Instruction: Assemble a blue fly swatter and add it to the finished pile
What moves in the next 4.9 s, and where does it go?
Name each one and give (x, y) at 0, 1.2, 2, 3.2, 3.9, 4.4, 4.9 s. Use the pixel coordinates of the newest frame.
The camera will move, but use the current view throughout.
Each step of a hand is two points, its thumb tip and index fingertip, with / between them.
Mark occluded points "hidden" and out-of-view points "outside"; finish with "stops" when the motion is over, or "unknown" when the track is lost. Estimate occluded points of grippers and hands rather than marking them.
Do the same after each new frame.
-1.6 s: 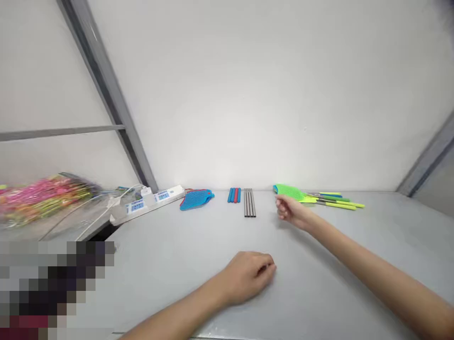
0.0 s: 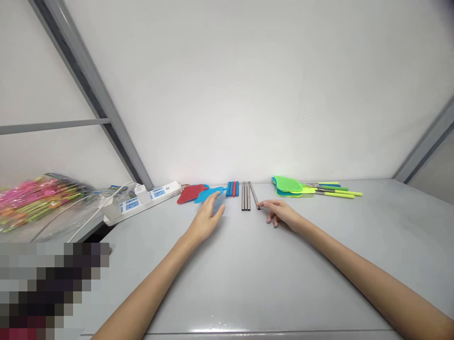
blue fly swatter head: (209, 194) (234, 205) (254, 232) (247, 244) stops
silver metal rod: (255, 195) (265, 193) (279, 214) (284, 227) stops
left hand: (223, 206)/(221, 192) (242, 226)/(249, 218) (251, 237)/(258, 239) (247, 239)/(249, 230) (246, 235)/(249, 222) stops
right hand: (264, 204)/(258, 206) (281, 197)/(279, 206) (287, 213)/(283, 210) (294, 224)/(287, 220) (292, 222)/(286, 218) stops

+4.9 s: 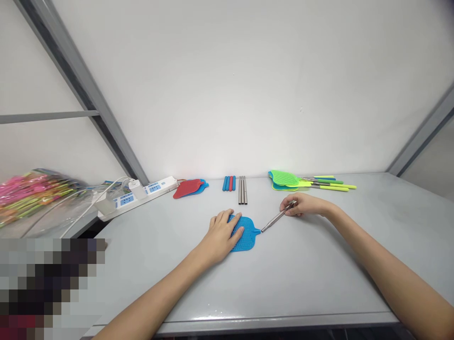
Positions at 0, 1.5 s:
blue fly swatter head: (243, 233) (226, 217)
silver metal rod: (278, 217) (264, 206)
left hand: (242, 228)/(244, 215) (228, 207)/(231, 205)
right hand: (287, 214)/(282, 212) (278, 201)/(281, 210)

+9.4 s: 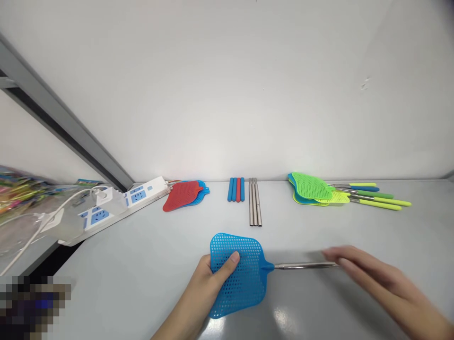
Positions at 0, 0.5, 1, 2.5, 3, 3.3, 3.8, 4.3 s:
blue fly swatter head: (238, 275) (235, 271) (241, 269) (219, 219) (325, 183) (351, 209) (354, 212) (352, 214)
silver metal rod: hidden (292, 268) hidden (291, 254) (298, 247) (289, 256) (287, 253) (283, 249)
left hand: (238, 252)/(245, 257) (237, 250)/(241, 254) (241, 250)/(238, 255) (221, 222)/(220, 215) (247, 206)/(248, 196) (245, 204)/(247, 206) (245, 207)/(249, 202) (243, 205)/(249, 202)

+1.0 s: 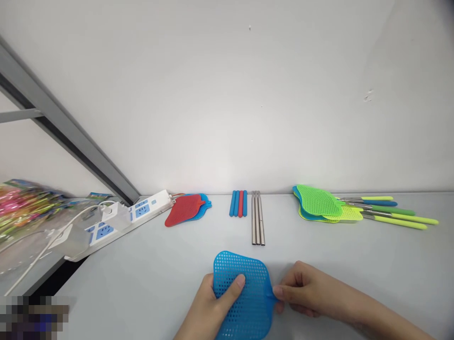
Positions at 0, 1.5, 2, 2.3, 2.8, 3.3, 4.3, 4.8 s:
blue fly swatter head: (243, 295) (219, 237) (333, 201) (363, 232) (367, 237) (365, 239) (402, 256) (400, 254)
silver metal rod: hidden (297, 281) (304, 275) (294, 284) (292, 281) (287, 275) (306, 237) (309, 237)
blue handle grip: (245, 203) (245, 203) (245, 203) (248, 205) (245, 207) (244, 205) (250, 235) (250, 233)
left hand: (241, 273)/(240, 277) (221, 241)/(221, 232) (249, 222)/(251, 210) (247, 220)/(250, 222) (248, 223)/(252, 217) (245, 221)/(252, 217) (235, 230)/(244, 228) (235, 229)/(245, 228)
right hand: (276, 289)/(281, 318) (307, 293)/(298, 306) (309, 282)/(302, 287) (301, 285)/(294, 291) (295, 282)/(288, 288) (289, 276)/(280, 280) (310, 228)/(298, 234) (314, 227)/(302, 232)

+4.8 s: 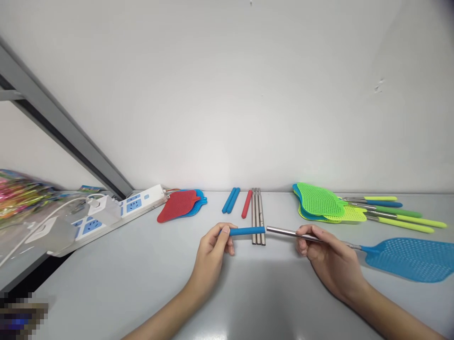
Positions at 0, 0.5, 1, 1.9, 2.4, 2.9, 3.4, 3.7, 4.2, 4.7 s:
blue fly swatter head: (411, 260) (412, 258) (410, 259) (403, 239) (409, 243) (415, 238) (386, 208) (373, 202) (414, 158) (334, 149)
silver metal rod: (309, 238) (310, 238) (309, 237) (316, 244) (320, 256) (332, 266) (323, 251) (320, 245) (316, 240) (304, 230)
blue handle grip: (245, 231) (249, 232) (250, 230) (261, 248) (269, 264) (282, 285) (282, 280) (282, 275) (285, 263) (295, 264)
left hand: (230, 227)/(240, 227) (232, 228)/(241, 228) (234, 228)/(242, 228) (254, 251)/(260, 248) (264, 271)/(264, 272) (275, 292)/(264, 307) (276, 288)/(270, 309) (276, 283)/(271, 306) (290, 271)/(286, 284) (305, 260)/(294, 291)
right hand: (314, 227)/(301, 232) (315, 229)/(303, 235) (315, 228)/(302, 233) (312, 226)/(301, 243) (297, 241)/(301, 273) (300, 255)/(328, 307) (296, 241)/(296, 264) (323, 211)/(322, 221) (327, 189)/(342, 220) (295, 175)/(314, 198)

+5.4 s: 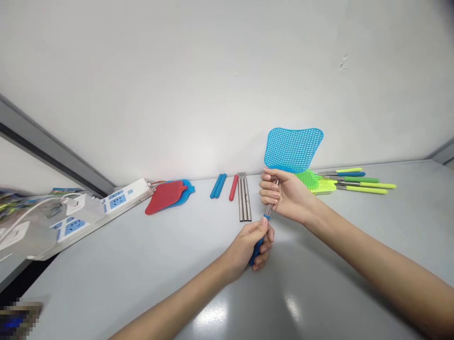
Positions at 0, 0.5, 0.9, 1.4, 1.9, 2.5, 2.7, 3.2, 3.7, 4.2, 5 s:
blue fly swatter head: (292, 150) (295, 159) (297, 154) (299, 155) (290, 163) (321, 156) (317, 170) (301, 164) (324, 160) (321, 170) (315, 171)
silver metal rod: (271, 199) (274, 202) (275, 209) (274, 210) (272, 217) (274, 204) (274, 211) (277, 217) (274, 209) (272, 213) (271, 214)
blue handle grip: (258, 244) (264, 227) (267, 231) (265, 233) (262, 244) (261, 218) (261, 224) (265, 242) (263, 220) (260, 223) (255, 229)
left hand: (266, 219)/(271, 239) (266, 219)/(269, 232) (267, 225)/(271, 242) (266, 224)/(269, 243) (264, 228)/(263, 248) (263, 221)/(266, 229) (263, 225)/(263, 240) (267, 229)/(267, 246) (264, 219)/(263, 239) (259, 222)/(258, 242) (263, 230)/(256, 244)
right hand: (266, 170)/(273, 178) (283, 163)/(285, 178) (288, 156)/(288, 184) (291, 157)/(288, 186) (284, 167)/(283, 194) (313, 158)/(297, 187) (312, 167)/(297, 194) (297, 165)/(293, 193) (314, 160)/(300, 190) (310, 168)/(296, 196) (305, 169)/(294, 196)

